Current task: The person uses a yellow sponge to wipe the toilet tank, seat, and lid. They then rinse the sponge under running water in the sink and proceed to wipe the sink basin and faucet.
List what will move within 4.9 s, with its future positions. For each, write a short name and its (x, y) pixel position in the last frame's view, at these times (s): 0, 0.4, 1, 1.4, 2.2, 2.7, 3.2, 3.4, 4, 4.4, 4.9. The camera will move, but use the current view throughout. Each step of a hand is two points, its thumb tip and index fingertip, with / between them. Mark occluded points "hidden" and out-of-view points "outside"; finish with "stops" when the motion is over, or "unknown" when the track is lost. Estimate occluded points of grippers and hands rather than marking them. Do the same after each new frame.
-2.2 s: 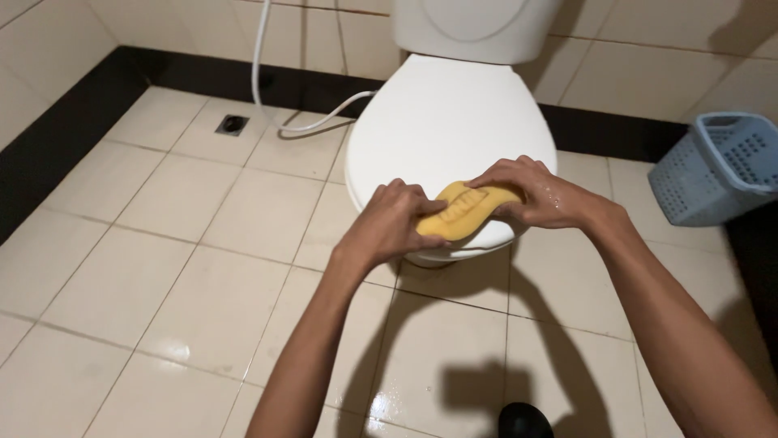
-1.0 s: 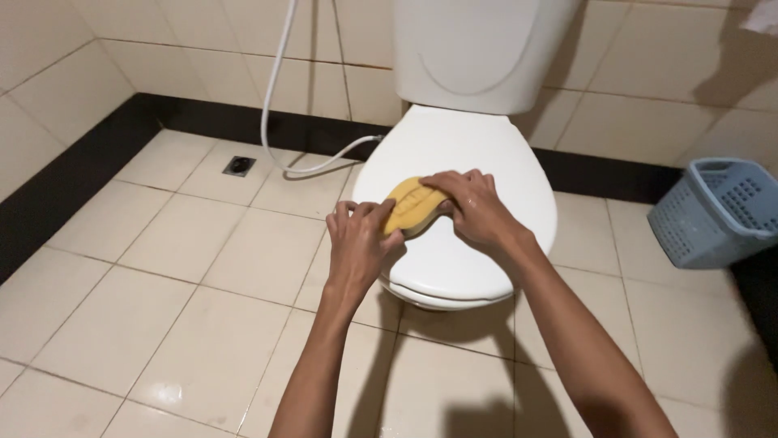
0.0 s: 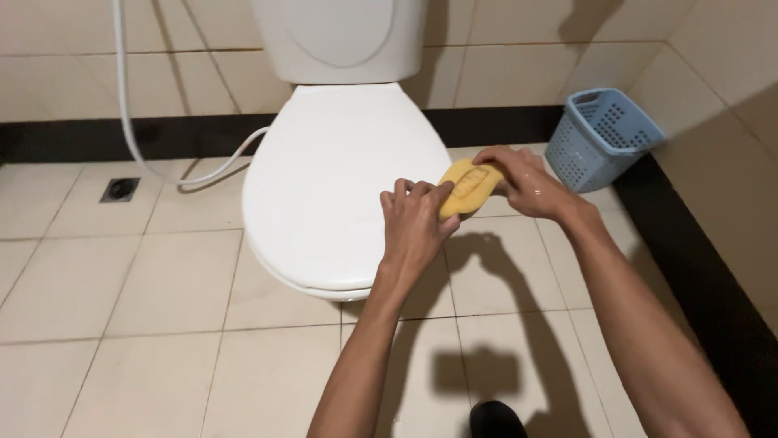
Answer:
yellow sponge: (469, 187) (360, 177) (301, 181) (399, 148) (375, 91) (292, 102) (272, 132) (304, 135) (415, 138) (440, 122) (346, 114)
left hand: (454, 221)/(447, 184) (348, 214)/(335, 181) (296, 217)/(279, 188) (387, 180)/(377, 149) (357, 113)/(345, 86) (278, 127)/(269, 108) (257, 167)/(241, 137) (281, 166)/(273, 133) (387, 160)/(393, 122) (409, 137)/(419, 109) (326, 137)/(325, 108)
right hand: (493, 186)/(477, 163) (393, 174)/(368, 153) (331, 174)/(312, 156) (426, 155)/(409, 129) (395, 97)/(389, 70) (314, 103)/(307, 81) (290, 146)/(288, 112) (320, 149)/(322, 119) (430, 161)/(444, 137) (446, 146)/(461, 125) (368, 124)/(370, 100)

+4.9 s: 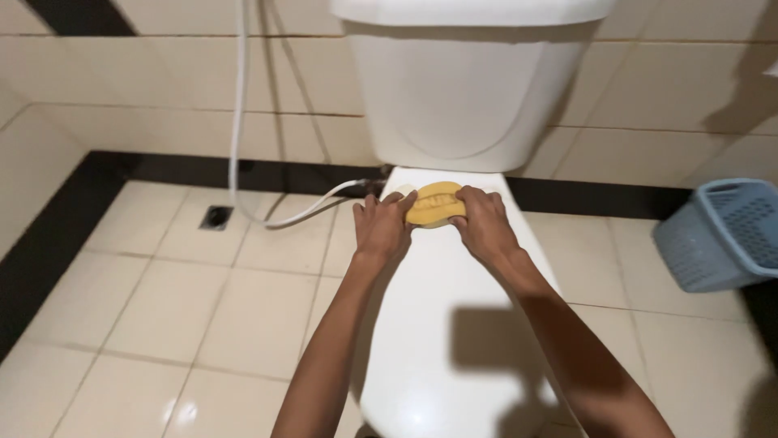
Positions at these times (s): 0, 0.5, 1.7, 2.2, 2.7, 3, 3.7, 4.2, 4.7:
yellow sponge: (435, 204) (403, 248) (493, 282) (485, 273) (417, 212) (216, 3) hidden hidden hidden
left hand: (412, 222)/(415, 194) (382, 278)/(378, 240) (457, 299)/(463, 262) (467, 306)/(461, 252) (381, 247)/(376, 192) (154, 75)/outside unknown
right hand: (454, 220)/(461, 195) (422, 264)/(426, 239) (507, 307)/(521, 269) (483, 309)/(508, 246) (419, 254)/(440, 175) (241, 79)/outside unknown

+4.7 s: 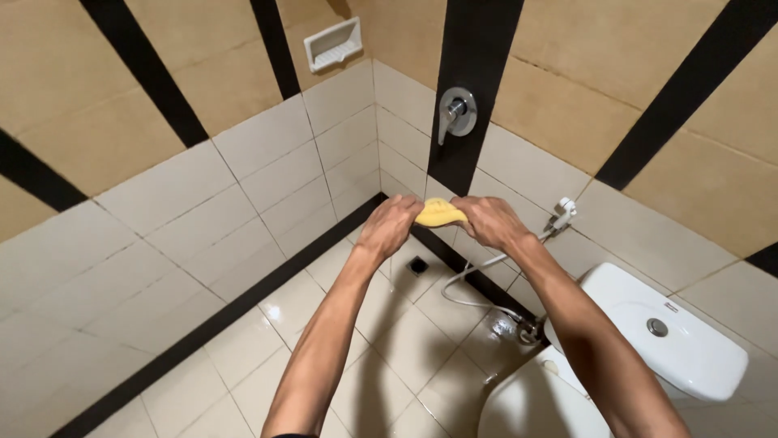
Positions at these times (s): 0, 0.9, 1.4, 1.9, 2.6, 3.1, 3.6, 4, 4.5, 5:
yellow sponge: (439, 213) (434, 197) (450, 188) (451, 201) (455, 212) (466, 243) outside outside outside outside
left hand: (407, 217)/(419, 211) (415, 205)/(422, 195) (418, 209)/(425, 195) (429, 217)/(433, 199) (441, 230)/(434, 207) (446, 267)/(445, 226) outside/(618, 404) outside outside outside
right hand: (454, 220)/(453, 210) (436, 207)/(436, 191) (459, 209)/(466, 178) (462, 217)/(461, 189) (467, 223)/(468, 193) (479, 266)/(494, 221) outside outside outside outside

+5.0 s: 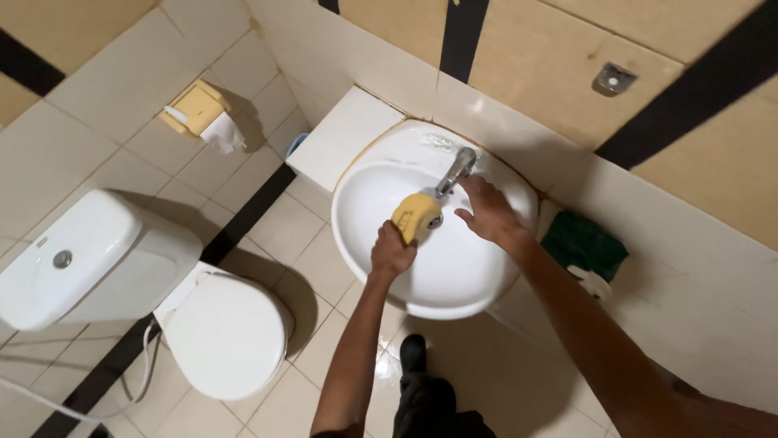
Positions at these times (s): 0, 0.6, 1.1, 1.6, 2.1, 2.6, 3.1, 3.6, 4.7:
yellow sponge: (416, 217) (427, 218) (437, 221) (438, 215) (432, 214) (424, 203) (414, 201) (389, 202) (377, 201)
chrome faucet handle: (463, 161) (466, 151) (470, 145) (452, 133) stops
left hand: (414, 244)/(392, 226) (419, 213)/(426, 216) (424, 213)/(437, 216) (422, 217)/(433, 216) (413, 216)/(417, 217) (417, 211)/(395, 207) (409, 213)/(386, 213) (385, 211)/(363, 199) (373, 200)/(350, 202)
right hand: (456, 213)/(457, 179) (456, 179)/(454, 168) (459, 165)/(469, 143) (438, 220)/(453, 204) (451, 238)/(452, 202) (451, 222)/(458, 189) (434, 221)/(448, 187) (395, 216)/(416, 180) (398, 220)/(410, 181)

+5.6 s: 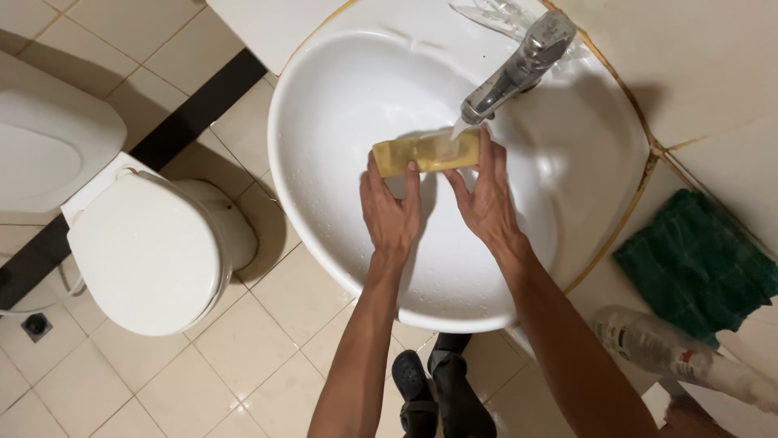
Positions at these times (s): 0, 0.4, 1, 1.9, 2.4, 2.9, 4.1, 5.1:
yellow sponge: (427, 152) (408, 152) (431, 162) (445, 153) (420, 158) (426, 160) (422, 159) (432, 183)
left hand: (411, 166)/(371, 151) (397, 165)/(358, 150) (407, 178)/(387, 143) (425, 168)/(412, 122) (421, 179)/(380, 148) (422, 181)/(397, 148) (409, 173)/(388, 144) (435, 217)/(416, 168)
right hand: (446, 171)/(486, 122) (440, 176)/(468, 125) (442, 191)/(475, 133) (445, 182)/(472, 147) (435, 188)/(459, 143) (439, 188)/(455, 155) (431, 188)/(440, 150) (425, 208)/(443, 158)

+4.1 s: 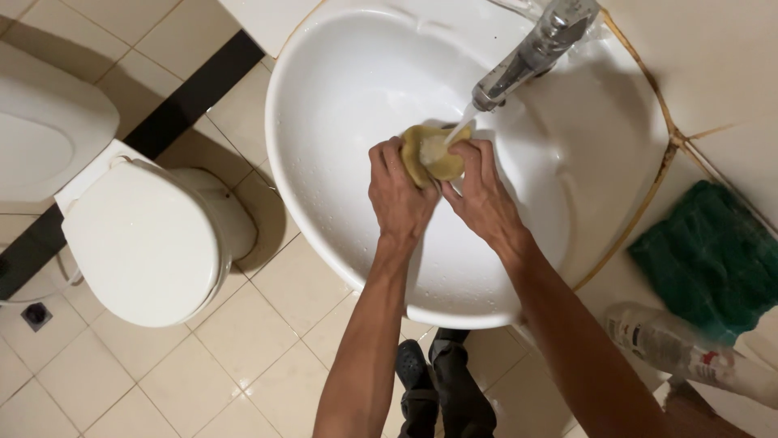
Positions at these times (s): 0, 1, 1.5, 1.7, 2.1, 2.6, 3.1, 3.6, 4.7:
yellow sponge: (434, 153) (443, 178) (444, 188) (445, 194) (440, 173) (440, 183) (438, 170) (409, 145) (450, 144)
left hand: (420, 167)/(401, 137) (445, 212)/(427, 162) (452, 211)/(438, 190) (450, 211)/(440, 195) (447, 196)/(427, 166) (444, 196)/(432, 181) (435, 187)/(408, 158) (411, 170)/(362, 141) (443, 125)/(445, 112)
right hand: (442, 183)/(454, 144) (435, 203)/(455, 153) (447, 204)/(445, 183) (450, 201)/(448, 192) (434, 192)/(454, 157) (442, 196)/(438, 171) (430, 186)/(449, 149) (403, 168)/(438, 107) (493, 133)/(485, 111)

